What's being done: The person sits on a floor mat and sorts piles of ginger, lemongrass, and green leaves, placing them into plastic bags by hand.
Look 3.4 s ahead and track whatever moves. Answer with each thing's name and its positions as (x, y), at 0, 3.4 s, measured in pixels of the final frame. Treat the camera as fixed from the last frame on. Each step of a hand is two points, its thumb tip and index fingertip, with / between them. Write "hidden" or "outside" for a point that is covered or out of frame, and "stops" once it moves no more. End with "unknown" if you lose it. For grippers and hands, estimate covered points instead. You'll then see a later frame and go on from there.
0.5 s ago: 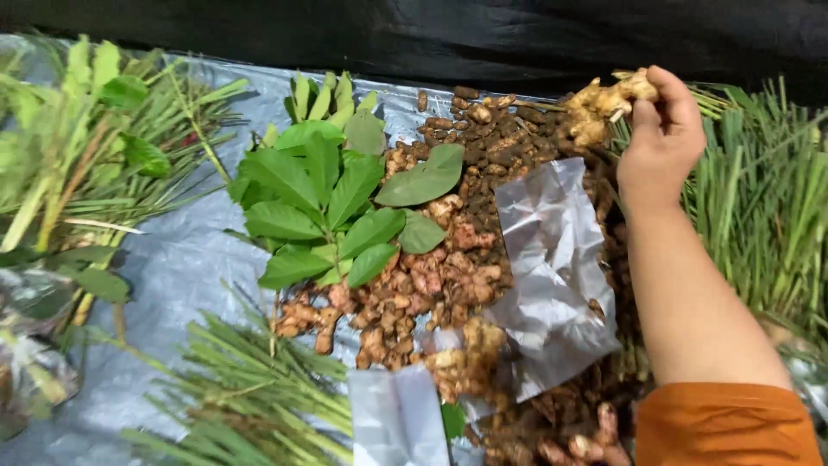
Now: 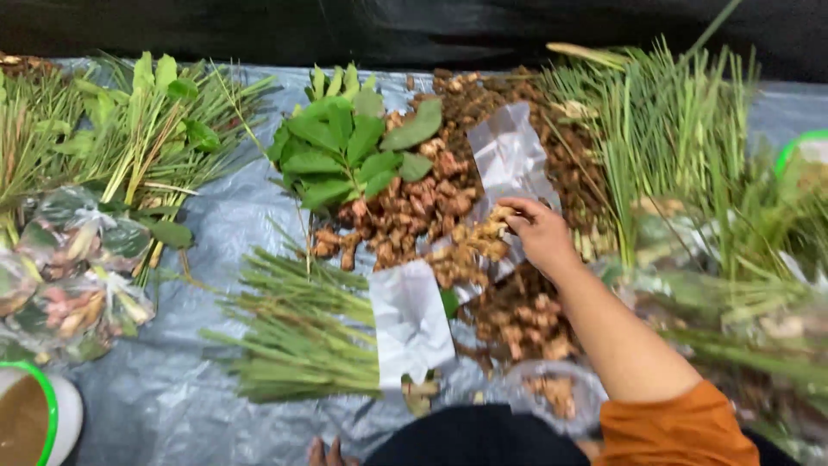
large pale ginger clump: (483, 236) (435, 258)
left hand: (339, 442)/(326, 424) outside/(256, 462)
right hand: (515, 225)/(507, 206) (664, 441)/(655, 425)

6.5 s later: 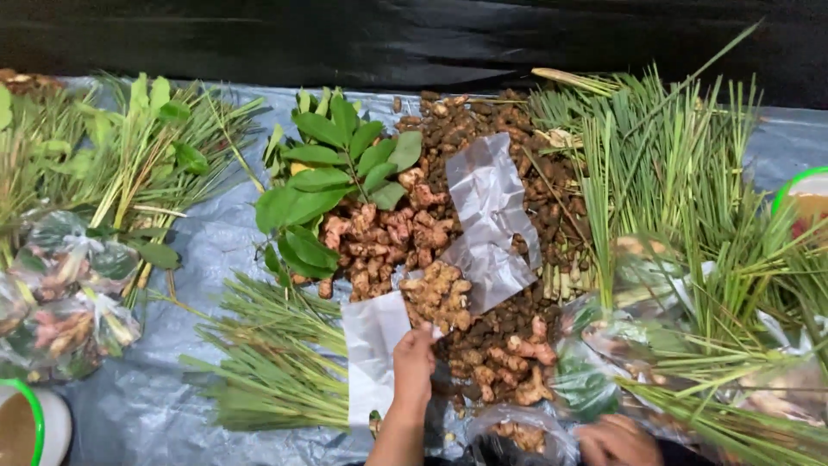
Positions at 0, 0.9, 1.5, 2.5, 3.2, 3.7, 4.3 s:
green sprig with a yellow leaf: (339, 153) (347, 155) (332, 117) (365, 98) (350, 145) (355, 79) (318, 159)
sprig of broad light green leaves: (292, 230) (292, 230) (252, 183) (319, 231) stops
left hand: (421, 330)/(429, 347) (402, 328)/(417, 333) (386, 329)/(402, 332) (352, 334)/(368, 335) (354, 341)/(369, 341) stops
right hand: (563, 440)/(558, 434) (370, 197)/(367, 193) (355, 169)/(354, 167) (404, 130)/(404, 119) (366, 199)/(347, 181) (393, 126)/(383, 112) (357, 199)/(349, 191)

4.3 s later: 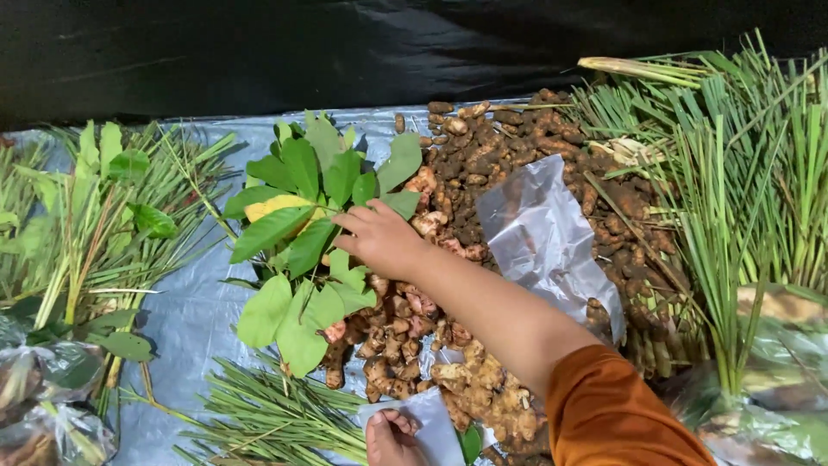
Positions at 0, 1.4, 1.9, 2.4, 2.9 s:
small slender ginger piece: (475, 110) (475, 110) (475, 110) (474, 111) (486, 87)
right hand: (354, 251)/(342, 242) (490, 97)/(506, 102) (495, 118)/(500, 115) (489, 122)/(494, 115) (506, 86)/(504, 86)

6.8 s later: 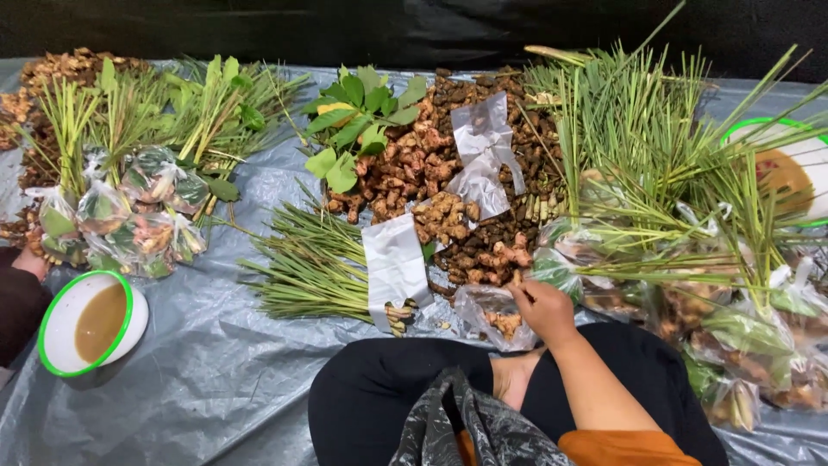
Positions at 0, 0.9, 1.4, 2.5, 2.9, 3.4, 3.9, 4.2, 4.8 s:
flat white plastic bag: (395, 265) (395, 265) (395, 265) (395, 265) (395, 265) (397, 255) (378, 263) (385, 302) (383, 272)
left hand: (266, 443)/(260, 434) (411, 134)/(410, 123) (401, 143)/(399, 135) (403, 136)/(401, 136) (368, 255)/(366, 248) (386, 275)/(365, 274) (367, 276)/(365, 267) (363, 311)/(361, 284) (497, 344)/(499, 329)
right hand: (511, 284)/(520, 293) (520, 297)/(517, 288) (521, 298)/(516, 287) (519, 289)/(518, 277) (518, 287)/(518, 281) (530, 321)/(524, 316) (529, 324)/(527, 316) (534, 310)/(532, 301) (513, 339)/(520, 321)

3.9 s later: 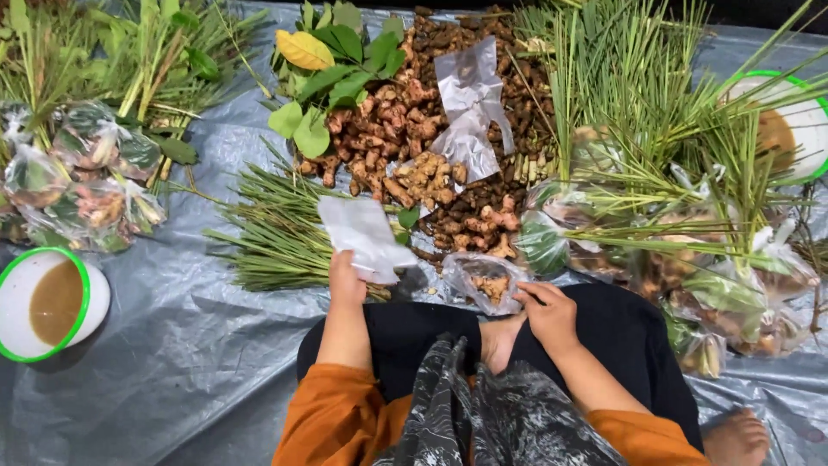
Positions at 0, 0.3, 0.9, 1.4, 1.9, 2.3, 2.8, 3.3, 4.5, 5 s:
flat white plastic bag: (364, 237) (374, 276) (370, 245) stops
clear plastic bag of ginger pieces: (488, 283) (488, 283) (488, 283) (488, 283) (488, 283) (481, 273) (454, 296) (463, 282) (465, 279) (473, 279)
pink knobby galangal piece: (501, 215) (501, 215) (501, 215) (501, 215) (501, 215) (501, 215) (501, 215) (501, 215) (512, 203) (515, 193)
left hand: (354, 251)/(350, 241) (353, 287)/(349, 259) (498, 317)/(501, 303) (484, 298)/(486, 299) (433, 257)/(432, 274) (453, 264)/(451, 262) (413, 275)/(416, 279) (430, 268)/(426, 272) (423, 280)/(418, 286) (441, 297)/(430, 291)
right hand: (519, 290)/(517, 283) (524, 277)/(522, 268) (508, 308)/(513, 290) (487, 309)/(493, 294) (533, 277)/(536, 262) (513, 270)/(522, 264) (479, 303)/(490, 306) (492, 276)/(496, 269) (514, 218)/(515, 200) (511, 213)/(513, 197)

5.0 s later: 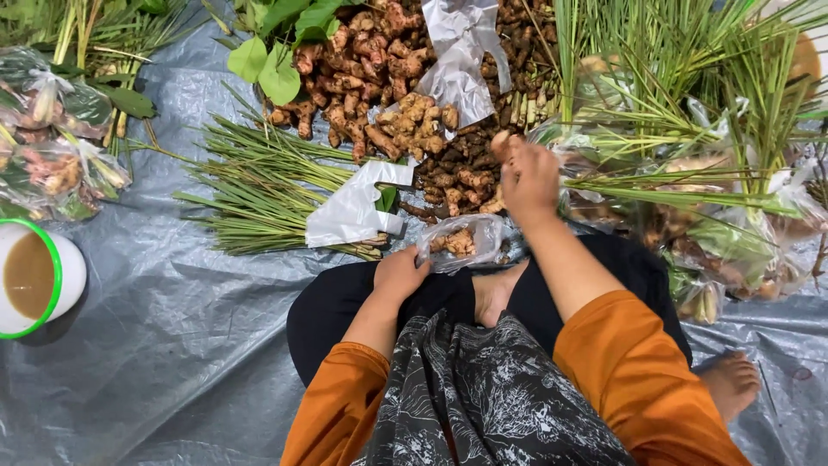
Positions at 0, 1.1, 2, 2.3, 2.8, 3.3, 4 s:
large pale ginger clump: (418, 124) (418, 124) (418, 124) (401, 122) (412, 113) (453, 107) (437, 105)
left hand: (429, 262)/(417, 256) (420, 253)/(416, 251) (426, 245)/(416, 248) stops
right hand: (501, 169)/(502, 151) (475, 248)/(479, 248) (439, 141)/(443, 119) (411, 154)/(410, 111) (432, 125)/(437, 116) (472, 92)/(472, 92) (393, 131)/(394, 122)

